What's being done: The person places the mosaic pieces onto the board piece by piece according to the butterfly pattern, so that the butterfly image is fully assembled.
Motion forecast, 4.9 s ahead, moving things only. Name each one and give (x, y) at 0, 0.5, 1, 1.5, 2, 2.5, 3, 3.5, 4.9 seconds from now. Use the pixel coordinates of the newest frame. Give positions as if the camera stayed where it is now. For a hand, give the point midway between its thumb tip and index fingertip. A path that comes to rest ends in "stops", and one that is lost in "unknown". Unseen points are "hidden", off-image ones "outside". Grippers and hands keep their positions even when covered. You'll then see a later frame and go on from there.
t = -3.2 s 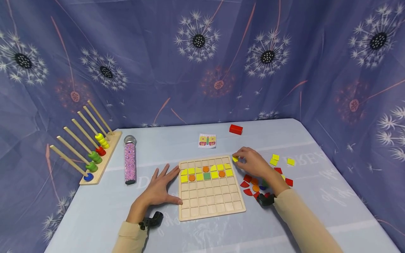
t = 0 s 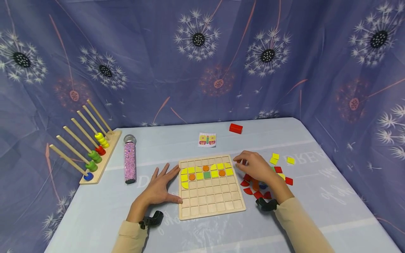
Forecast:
yellow square tile: (276, 156) (276, 156) (276, 156) (272, 155) (257, 156) (237, 161) (214, 170) (198, 180) (193, 185)
right hand: (236, 165) (268, 156) (279, 157) (275, 156) (260, 158) (240, 163) (216, 172) (199, 181) (210, 171)

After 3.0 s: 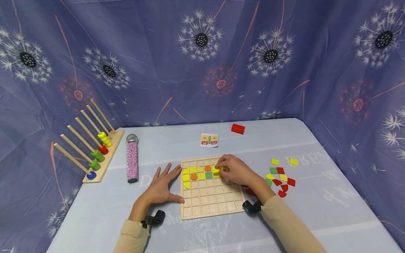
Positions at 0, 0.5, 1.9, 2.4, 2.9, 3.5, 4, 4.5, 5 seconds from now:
yellow square tile: (216, 170) (199, 180) (194, 185) stops
yellow square tile: (275, 162) (275, 162) (275, 162) (275, 162) (275, 161) (275, 161) (268, 160) (249, 162) (234, 166)
right hand: (218, 172) (201, 181) (212, 171) (244, 161) (269, 157) (276, 163) (268, 162) (249, 165) (233, 168)

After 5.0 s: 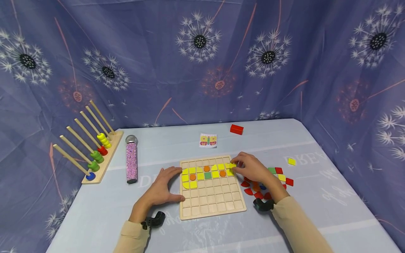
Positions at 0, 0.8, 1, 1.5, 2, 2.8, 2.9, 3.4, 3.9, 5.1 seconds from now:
yellow square tile: (232, 166) (205, 178) (201, 182) stops
right hand: (232, 168) (204, 182) (200, 184) (200, 187) (200, 187) (220, 175) (225, 173) (248, 168) (258, 174) (270, 170)

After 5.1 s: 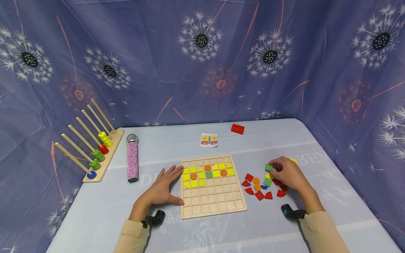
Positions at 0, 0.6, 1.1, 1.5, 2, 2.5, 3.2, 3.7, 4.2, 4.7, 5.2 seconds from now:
green square tile: (269, 167) (244, 171) (228, 175) (216, 180) (209, 182) stops
yellow square tile: (283, 177) (283, 177) (283, 177) (283, 177) (283, 177) (283, 177) hidden hidden (282, 177) (268, 172) (244, 173)
right hand: (271, 170) (246, 174) (229, 178) (216, 183) (210, 185) (213, 183) (251, 173) (278, 176) (283, 180) (268, 175) (243, 176)

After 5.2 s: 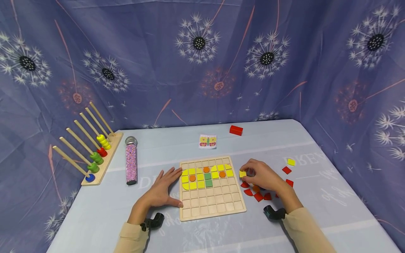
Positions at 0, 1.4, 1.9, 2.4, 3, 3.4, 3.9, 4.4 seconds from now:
yellow square tile: (243, 174) (215, 183) stops
yellow square tile: (291, 162) (291, 162) (291, 162) (291, 162) (291, 161) (290, 160) (281, 159) (257, 163)
right hand: (242, 177) (216, 185) (240, 172) (285, 150) (294, 162) (291, 161) (283, 159) (257, 165)

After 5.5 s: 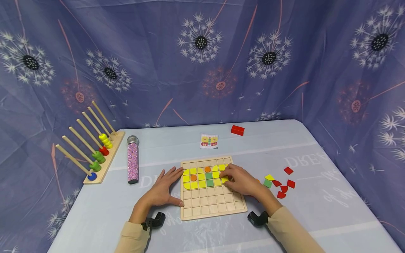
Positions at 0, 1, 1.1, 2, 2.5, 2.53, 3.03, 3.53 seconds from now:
yellow quarter-circle tile: (270, 177) (270, 177) (269, 177) (269, 176) (265, 176) (265, 176) (270, 173) (260, 174)
right hand: (222, 183) (232, 178) (237, 177) (269, 178) (261, 179) (261, 179) (272, 174) (259, 178)

